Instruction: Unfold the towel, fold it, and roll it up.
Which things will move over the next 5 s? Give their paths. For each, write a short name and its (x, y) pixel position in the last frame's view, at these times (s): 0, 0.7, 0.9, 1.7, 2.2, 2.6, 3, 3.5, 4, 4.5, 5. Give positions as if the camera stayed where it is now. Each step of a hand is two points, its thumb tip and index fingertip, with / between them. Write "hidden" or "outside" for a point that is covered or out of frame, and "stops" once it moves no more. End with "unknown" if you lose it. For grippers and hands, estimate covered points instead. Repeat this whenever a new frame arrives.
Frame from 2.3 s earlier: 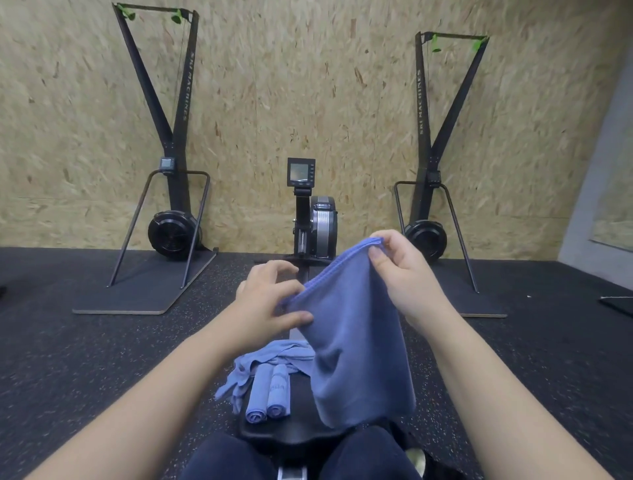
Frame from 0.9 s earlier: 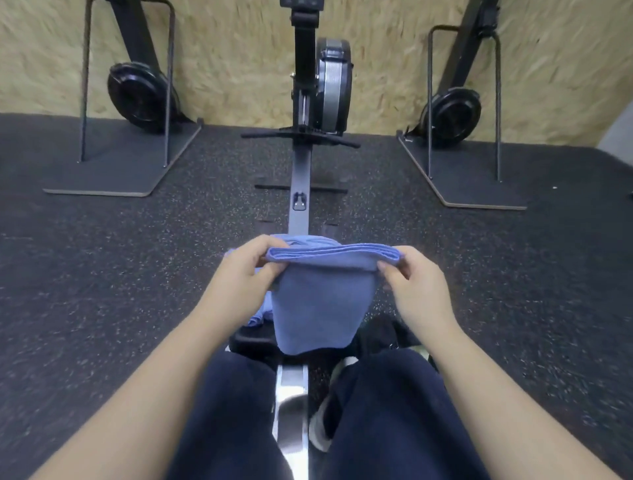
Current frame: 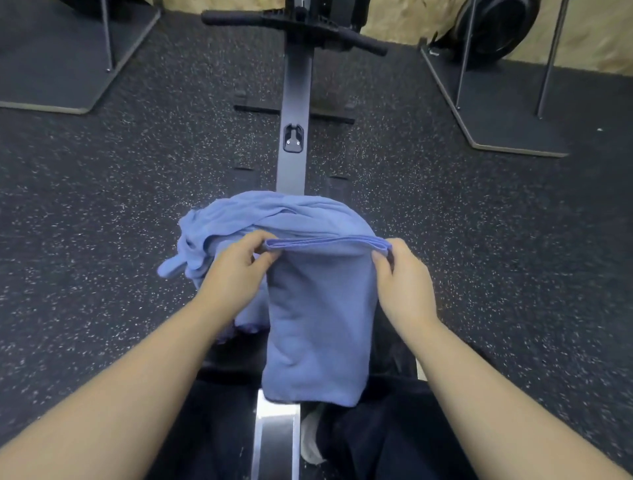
blue microfiber towel: (320, 317) (322, 282) (320, 279) stops
left hand: (279, 246)/(283, 250) (294, 230)/(285, 202) (318, 299)/(316, 272) (292, 366)/(301, 350) (284, 350)/(285, 344) (283, 349)/(284, 340) (279, 363)/(290, 349) (285, 343)/(289, 338) (303, 331)/(294, 338) (290, 340)/(302, 330) (293, 335)/(301, 326)
right hand: (378, 250)/(375, 249) (354, 229)/(362, 201) (337, 290)/(331, 257) (320, 360)/(319, 319) (337, 338)/(340, 334) (347, 339)/(350, 339) (352, 358)/(346, 352) (350, 342)/(343, 342) (357, 348)/(352, 340) (358, 345)/(347, 334) (356, 334)/(349, 331)

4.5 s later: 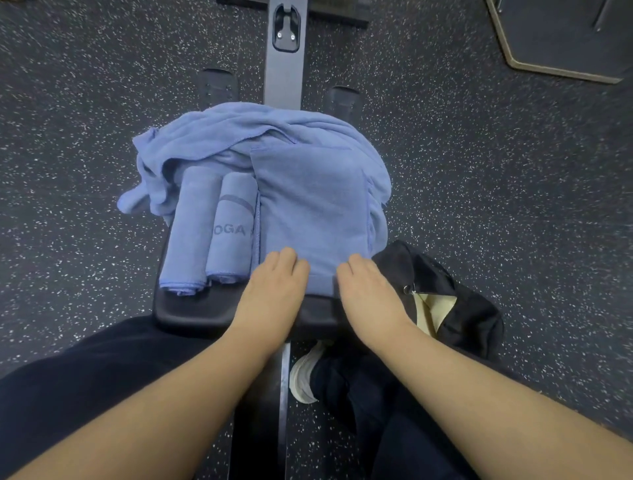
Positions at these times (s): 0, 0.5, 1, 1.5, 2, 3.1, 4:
blue microfiber towel: (312, 222) (312, 219) (311, 224) (314, 230) (314, 228) (319, 233) (316, 241)
left hand: (278, 291)/(291, 281) (280, 286)/(291, 275) (285, 285)/(293, 274) (297, 271)/(288, 278) (306, 288)/(301, 279) (295, 273)/(303, 266) (307, 297)/(304, 266)
right hand: (359, 299)/(346, 287) (356, 286)/(349, 283) (338, 275)/(350, 282) (341, 279)/(349, 285) (351, 283)/(340, 280) (345, 271)/(339, 271) (334, 280)/(335, 268)

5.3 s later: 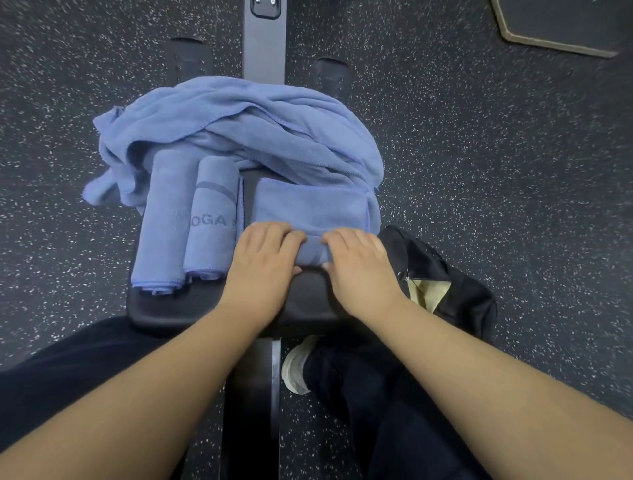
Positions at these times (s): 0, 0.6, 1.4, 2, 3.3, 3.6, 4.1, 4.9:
blue microfiber towel: (312, 228) (313, 253) (311, 240) (306, 222) (260, 229) (262, 230) (259, 235) (259, 235)
blue microfiber towel: (243, 109) (243, 109) (243, 109) (243, 109) (243, 109) (243, 109) (236, 106) (201, 31)
left hand: (292, 270)/(293, 239) (306, 282)/(300, 255) (298, 259)/(303, 237) (262, 223)/(284, 197) (223, 219)/(209, 179) (208, 188)/(202, 170) (166, 127)/(163, 131) outside
right hand: (331, 269)/(330, 246) (328, 251)/(337, 266) (317, 253)/(337, 259) (316, 250)/(323, 211) (235, 238)/(253, 197) (264, 174)/(266, 168) (253, 133)/(251, 101) (278, 64)/(297, 9)

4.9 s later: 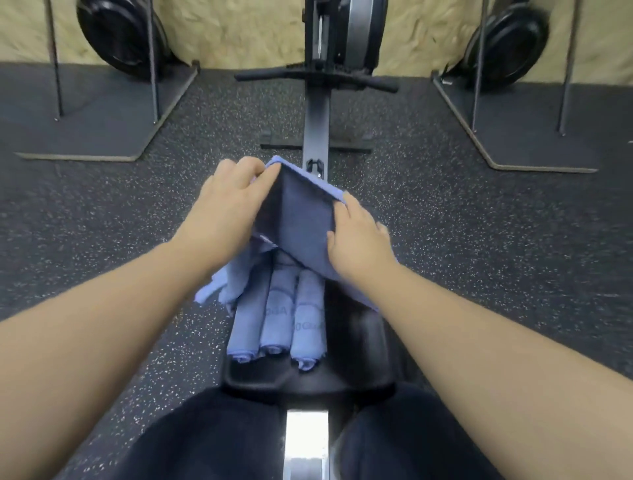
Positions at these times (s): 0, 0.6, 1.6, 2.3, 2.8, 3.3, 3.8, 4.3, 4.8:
blue microfiber towel: (297, 218) (347, 217) hidden hidden hidden hidden hidden hidden hidden
left hand: (243, 199)/(267, 160) (214, 154)/outside unknown
right hand: (331, 228)/(339, 203) (545, 105)/(541, 26) unknown

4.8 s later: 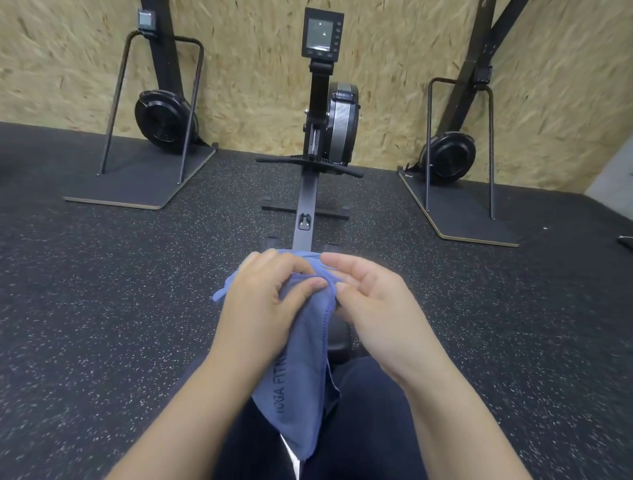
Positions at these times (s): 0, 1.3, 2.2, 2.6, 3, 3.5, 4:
blue microfiber towel: (299, 361) (346, 290) (338, 297) (333, 338) (346, 343) (334, 360) (388, 324)
left hand: (321, 275)/(315, 279) (245, 235)/(236, 234) (213, 189)/(202, 210) (264, 197)/(272, 201) (330, 229)/(360, 226) (365, 220)/(351, 219) (338, 291)/(329, 256)
right hand: (335, 290)/(314, 260) (509, 207)/(494, 182) (475, 204)/(468, 229) (425, 219)/(447, 231) (371, 206)/(354, 211) (369, 209)/(349, 203) (419, 189)/(419, 182)

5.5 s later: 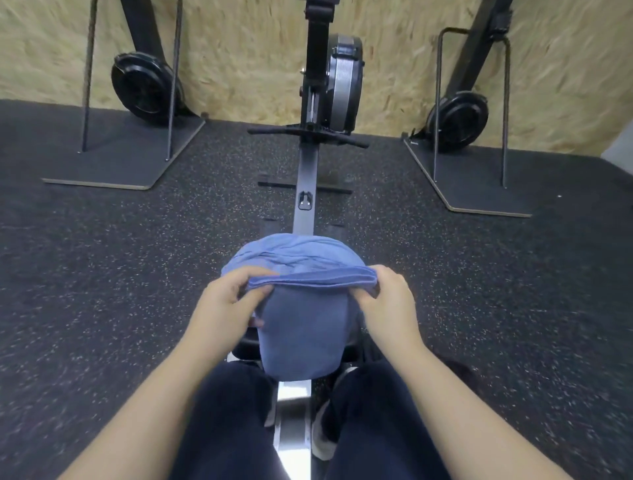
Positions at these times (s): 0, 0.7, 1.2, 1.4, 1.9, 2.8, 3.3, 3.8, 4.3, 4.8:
blue microfiber towel: (308, 322) (284, 280) (274, 264) (276, 268) (278, 287) (278, 285) stops
left hand: (264, 283)/(278, 276) (247, 247)/(257, 243) (243, 220)/(250, 225) (250, 217)/(255, 225) (261, 251)/(252, 232) (251, 325)/(263, 303) (255, 319)/(261, 316) (245, 325)/(251, 321) (250, 309)/(248, 310) (250, 307)/(243, 308)
right hand: (353, 282)/(355, 282) (323, 249)/(330, 258) (306, 219)/(309, 231) (306, 219)/(311, 231) (306, 244)/(309, 228) (289, 325)/(280, 317) (286, 325)/(280, 316) (284, 325)/(287, 323) (295, 322)/(293, 318) (299, 311)/(300, 313)

